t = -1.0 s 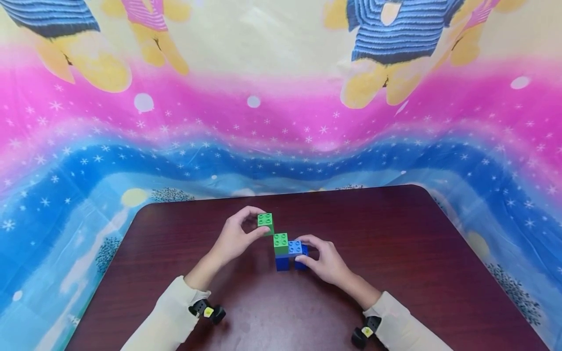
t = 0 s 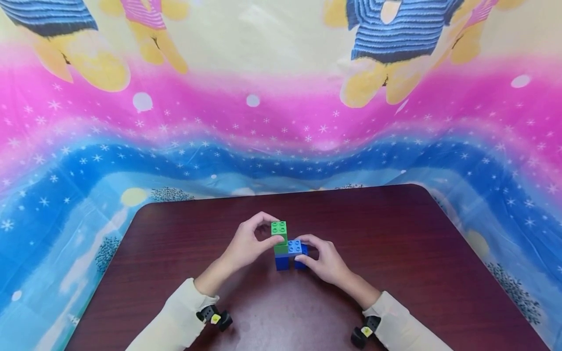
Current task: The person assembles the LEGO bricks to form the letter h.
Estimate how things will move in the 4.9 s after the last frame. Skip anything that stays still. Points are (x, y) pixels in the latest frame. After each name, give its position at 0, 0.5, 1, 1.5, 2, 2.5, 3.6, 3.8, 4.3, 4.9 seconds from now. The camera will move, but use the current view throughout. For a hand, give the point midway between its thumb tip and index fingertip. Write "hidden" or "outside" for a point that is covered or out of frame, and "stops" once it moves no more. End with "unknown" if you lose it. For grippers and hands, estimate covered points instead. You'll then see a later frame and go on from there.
small green LEGO brick: (279, 230) (279, 232) (279, 233) (280, 234) (280, 232) (280, 233) (280, 233) (280, 232) (280, 233) (280, 218)
left hand: (285, 231) (284, 236) (283, 236) (285, 238) (286, 237) (284, 238) (279, 250) (279, 250) (280, 251) (281, 243)

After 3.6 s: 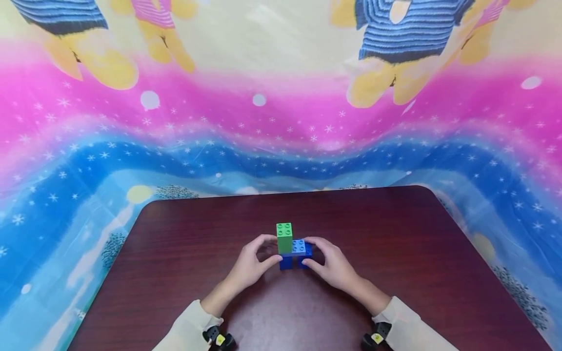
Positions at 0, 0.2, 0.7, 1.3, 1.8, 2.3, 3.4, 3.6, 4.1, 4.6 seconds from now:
small green LEGO brick: (284, 232) (284, 232) (285, 232) (284, 217) (282, 207) (281, 202) (284, 210) stops
blue and green LEGO assembly: (294, 253) (294, 253) (294, 254) (294, 246) (293, 238) stops
left hand: (283, 249) (283, 250) (284, 250) (285, 242) (283, 237) (283, 235) (286, 239) stops
right hand: (305, 252) (308, 252) (309, 253) (308, 247) (308, 241) (308, 239) (311, 242) stops

